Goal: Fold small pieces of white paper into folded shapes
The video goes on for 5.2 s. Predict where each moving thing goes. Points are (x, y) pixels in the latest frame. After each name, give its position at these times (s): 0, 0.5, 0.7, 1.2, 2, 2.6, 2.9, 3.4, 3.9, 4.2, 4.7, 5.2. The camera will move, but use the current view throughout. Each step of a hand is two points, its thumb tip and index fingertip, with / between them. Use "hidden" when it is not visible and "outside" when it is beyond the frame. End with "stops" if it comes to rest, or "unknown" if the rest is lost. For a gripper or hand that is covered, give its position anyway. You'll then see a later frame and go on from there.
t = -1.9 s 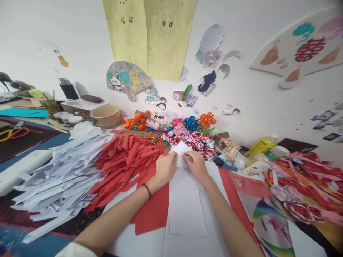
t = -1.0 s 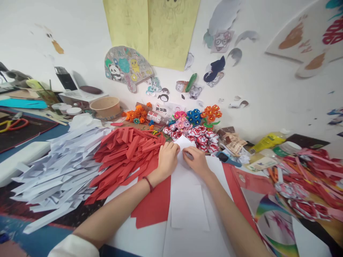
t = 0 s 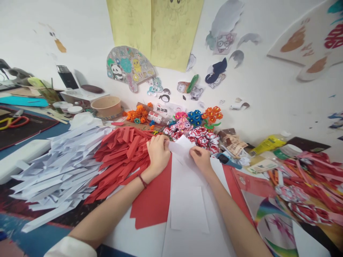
small white paper piece with creases: (181, 151) (188, 148) (188, 149) (186, 149) (183, 149) (180, 153) (180, 154) (182, 152) (189, 154) (186, 155) (183, 160) (182, 162)
left hand: (167, 142)/(169, 143) (182, 151)/(181, 155) (183, 153)/(182, 156) (189, 163)/(183, 148) (183, 151)/(180, 148) (181, 149)/(178, 150) (179, 150)/(178, 152) (175, 149)/(175, 152) (174, 145)/(174, 146) (181, 149)/(179, 145) (177, 147)/(178, 148) (178, 150)/(180, 150)
right hand: (192, 152)/(190, 155) (195, 149)/(181, 144) (195, 151)/(183, 146) (190, 151)/(186, 139) (184, 156)/(182, 143) (182, 159)/(180, 146) (182, 159)/(180, 146) (186, 153)/(184, 144) (186, 152)/(185, 147) (181, 152)/(184, 147) (186, 150)/(185, 152) (185, 150)/(184, 150)

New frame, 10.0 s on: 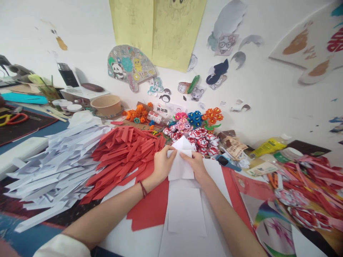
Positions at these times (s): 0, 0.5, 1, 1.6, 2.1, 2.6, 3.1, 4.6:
small white paper piece with creases: (181, 164) (181, 164) (182, 164) (183, 162) (182, 160) (182, 159) (182, 156) (180, 153)
left hand: (175, 151)/(176, 151) (176, 150)/(174, 154) (177, 150)/(174, 157) (178, 152)/(176, 158) (175, 152)/(173, 158) (175, 151)/(174, 157) (177, 150)/(172, 159) (173, 148)/(171, 156)

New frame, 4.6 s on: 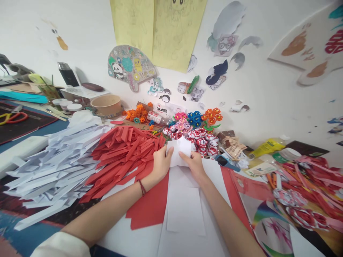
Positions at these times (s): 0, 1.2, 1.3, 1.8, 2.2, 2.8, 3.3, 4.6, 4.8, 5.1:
small white paper piece with creases: (179, 153) (176, 160) (176, 159) (178, 168) (179, 170) stops
left hand: (173, 148)/(170, 156) (172, 146)/(173, 146) (171, 146)/(173, 146) (175, 154)/(176, 155) (176, 155)/(176, 156) (176, 155)/(177, 157) (176, 156)/(177, 158) (178, 155)/(178, 155) (178, 155)/(178, 156) (177, 156)/(178, 158)

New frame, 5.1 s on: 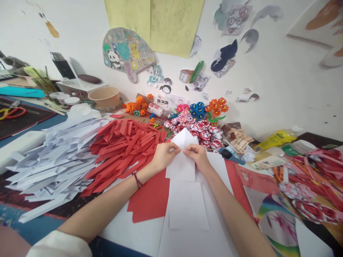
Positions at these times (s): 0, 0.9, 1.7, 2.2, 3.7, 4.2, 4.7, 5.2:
small white paper piece with creases: (181, 165) (181, 165) (183, 164) (180, 160) (180, 160) (180, 159) (178, 156) (181, 156)
right hand: (183, 151)/(186, 154) (182, 150)/(184, 152) (184, 149)/(184, 151) (182, 148)/(183, 145) (185, 148)/(185, 152) (185, 147)/(185, 151) (183, 148)/(182, 146) (184, 147)/(184, 146)

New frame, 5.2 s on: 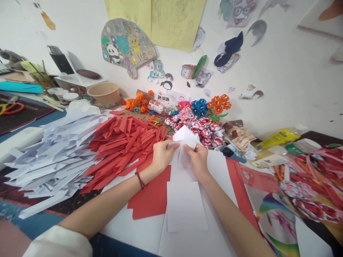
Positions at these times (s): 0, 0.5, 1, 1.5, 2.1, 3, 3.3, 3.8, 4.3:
small white paper piece with creases: (182, 153) (180, 154) (181, 153) (181, 150) (181, 150) (183, 149) (182, 147) (182, 146) (183, 152)
left hand: (178, 144)/(175, 151) (178, 144)/(173, 153) (180, 144)/(178, 148) (179, 144)/(176, 147) (179, 145)/(177, 146) (178, 144)/(177, 144) (178, 143)/(177, 145) (178, 142)/(178, 143) (179, 143)/(176, 147)
right hand: (185, 145)/(185, 143) (185, 145)/(186, 143) (186, 144)/(187, 142) (182, 146)/(183, 146) (183, 146)/(184, 144) (186, 144)/(187, 143) (188, 142)/(187, 141) (188, 141)/(187, 145) (189, 141)/(189, 153)

